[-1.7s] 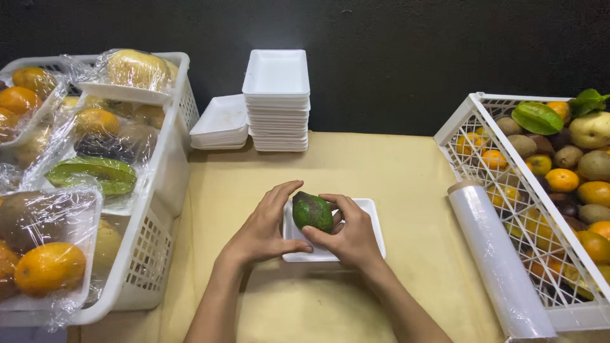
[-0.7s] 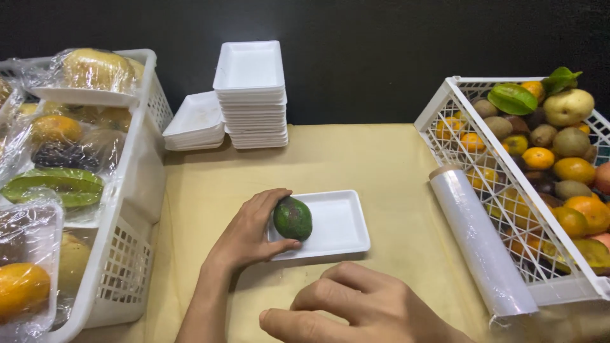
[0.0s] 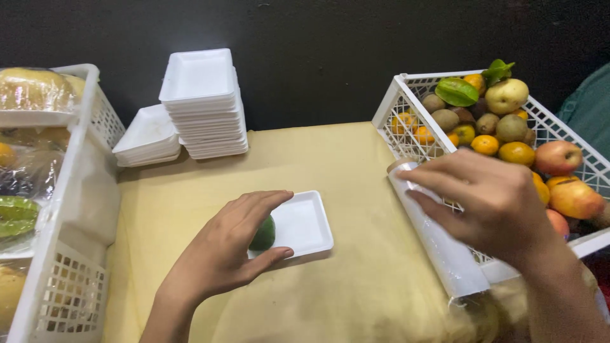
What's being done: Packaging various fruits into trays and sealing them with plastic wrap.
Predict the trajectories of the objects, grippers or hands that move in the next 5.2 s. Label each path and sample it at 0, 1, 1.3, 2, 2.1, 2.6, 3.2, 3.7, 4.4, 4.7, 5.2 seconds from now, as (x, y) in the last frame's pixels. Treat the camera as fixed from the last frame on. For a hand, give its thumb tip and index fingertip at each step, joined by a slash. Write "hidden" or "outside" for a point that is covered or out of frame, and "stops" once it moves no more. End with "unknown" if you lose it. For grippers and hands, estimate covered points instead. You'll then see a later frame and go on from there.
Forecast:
green avocado: (263, 232) (263, 232) (263, 232) (263, 232) (263, 232) (263, 232) (243, 253) (249, 255) (264, 249) stops
small yellow-orange citrus: hidden hidden hidden (412, 139) (372, 160) (291, 194) (280, 207) (273, 211) stops
left hand: (289, 250)/(288, 197) (350, 265)/(352, 233) (340, 264)/(342, 232) (314, 196)/(312, 160) (313, 193)/(312, 158) (274, 213)/(275, 186) (269, 231)/(272, 191) (277, 231)/(275, 197) (282, 231)/(279, 199) (295, 228)/(293, 194) (379, 206)/(376, 179)
right hand: (411, 189)/(400, 173) (447, 176)/(433, 161) (435, 155)/(435, 158) (418, 162)/(420, 116) (386, 173)/(371, 133) (289, 197)/(290, 179) (282, 224)/(278, 190) (281, 228)/(277, 195) (404, 183)/(403, 148) (521, 150)/(526, 125) (481, 223)/(466, 185)

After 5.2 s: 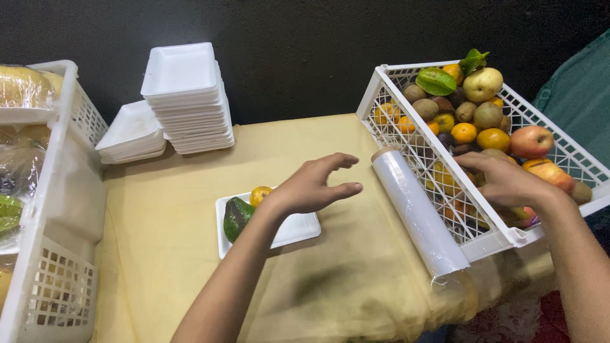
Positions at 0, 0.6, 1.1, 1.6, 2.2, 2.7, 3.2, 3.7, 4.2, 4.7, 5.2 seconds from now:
larger blemished orange: hidden (467, 156) (334, 193) (282, 221) (278, 223) (272, 224) stops
roll of plastic wrap: (418, 212) (418, 212) (418, 212) (418, 212) (418, 212) (405, 211) (394, 211) (320, 172) (292, 162) (289, 172) (306, 162)
left hand: (359, 188)/(357, 163) (436, 179)/(431, 148) (347, 198)/(330, 165) (277, 206)/(279, 193) (273, 213)/(276, 199) (285, 200)/(291, 185) (327, 227)/(334, 208) (304, 159)/(295, 151) (259, 153)/(262, 158) (253, 162)/(259, 166) (306, 188)/(276, 155)
right hand: (457, 203)/(443, 168) (468, 182)/(468, 129) (331, 218)/(339, 163) (282, 240)/(286, 199) (289, 237)/(287, 196) (414, 206)/(411, 185) (393, 208)/(406, 180) (331, 181)/(345, 139) (297, 176)/(307, 135) (302, 175)/(300, 148) (320, 165)/(315, 148)

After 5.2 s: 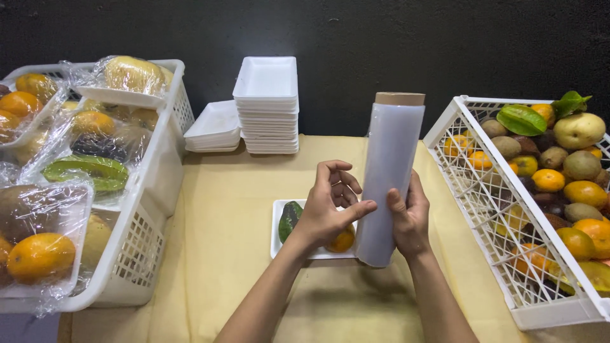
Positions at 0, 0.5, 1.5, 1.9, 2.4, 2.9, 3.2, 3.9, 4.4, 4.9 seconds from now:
roll of plastic wrap: (388, 179) (397, 176) (404, 173) (425, 171) (428, 171) (425, 173) (424, 173) (420, 170) (411, 174) (408, 172)
left hand: (373, 206)/(348, 168) (366, 200)/(360, 203) (373, 211)/(369, 210) (379, 237)/(374, 221) (374, 229)/(370, 225) (375, 233)/(372, 231) (378, 259)/(380, 225) (356, 231)/(363, 229) (378, 205)/(365, 187) (361, 192)/(361, 195)
right hand: (393, 185)/(388, 167) (409, 178)/(398, 175) (420, 171)/(403, 170) (447, 173)/(406, 167) (453, 171)/(411, 162) (453, 172)/(410, 162) (452, 172)/(410, 161) (437, 169)/(461, 139) (422, 179)/(449, 139) (408, 180)/(447, 142)

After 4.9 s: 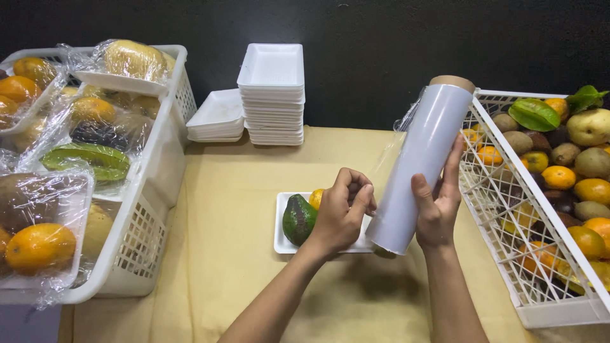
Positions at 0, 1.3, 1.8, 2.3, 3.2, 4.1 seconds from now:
roll of plastic wrap: (420, 166) (388, 179) (404, 169) (405, 177) (385, 200) (381, 204)
left hand: (369, 186)/(369, 189) (336, 164)/(340, 170) (327, 161)/(327, 162) (288, 163)/(288, 164) (262, 196)/(256, 190) (358, 283)/(360, 289)
right hand: (418, 175)/(461, 136) (386, 205)/(412, 144) (395, 190)/(409, 149) (388, 214)/(393, 172) (376, 219)/(379, 171) (378, 214)/(376, 176)

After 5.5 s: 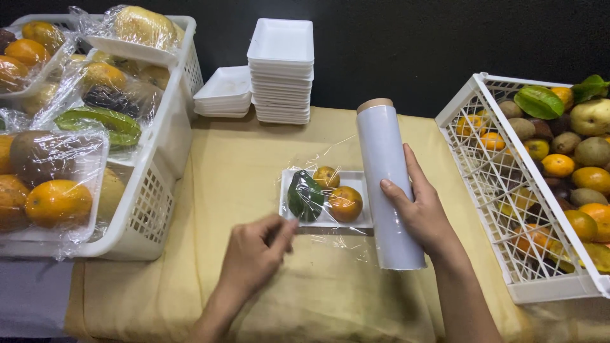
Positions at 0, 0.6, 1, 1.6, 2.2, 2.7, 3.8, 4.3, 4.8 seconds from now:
roll of plastic wrap: (390, 184) (398, 185) (414, 180) (422, 192) (425, 198) (420, 200) stops
left hand: (295, 222)/(288, 245) (260, 165)/(260, 174) (233, 143)/(235, 150) (237, 166)/(251, 146) (231, 173)/(242, 152) (242, 205)/(253, 176) (324, 195)/(290, 165) (322, 201)/(280, 176) (329, 208)/(287, 169)
right hand: (386, 181)/(406, 146) (391, 185)/(408, 151) (398, 189)/(428, 139) (409, 201)/(432, 154) (419, 187)/(421, 165) (410, 194)/(413, 170) (362, 192)/(377, 170) (341, 205)/(376, 182) (343, 208)/(375, 178)

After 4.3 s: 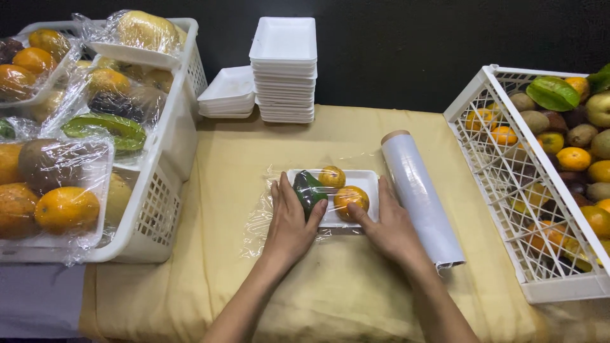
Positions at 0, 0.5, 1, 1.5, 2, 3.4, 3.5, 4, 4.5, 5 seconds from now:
green avocado: (310, 194) (315, 196) (328, 183) (337, 182) (341, 180) (322, 166) (324, 167) (321, 168) stops
small yellow-orange citrus: (332, 178) (336, 179) (352, 162) (360, 161) (365, 153) (347, 133) (350, 134) (347, 136) stops
larger blemished orange: (351, 203) (357, 202) (374, 190) (383, 189) (392, 182) (381, 161) (384, 163) (380, 164) (380, 166) (376, 162)
white foam tray: (334, 199) (340, 200) (354, 185) (361, 184) (375, 177) (362, 158) (363, 159) (361, 161) stops
left hand: (327, 201)/(284, 176) (335, 208)/(291, 169) (338, 186)/(303, 164) (354, 183)/(311, 145) (356, 177)/(325, 145) (323, 158)/(322, 152) (325, 160)/(325, 156) (322, 161)/(323, 156) (324, 157)/(321, 158) (316, 157)/(317, 158)
right hand: (346, 205)/(382, 181) (348, 209)/(381, 177) (365, 202)/(408, 161) (374, 203)/(419, 158) (440, 193)/(448, 171) (454, 238)/(443, 242) (420, 260)/(401, 256) (410, 250)/(401, 248) (404, 255)/(406, 252) (416, 250)/(421, 252)

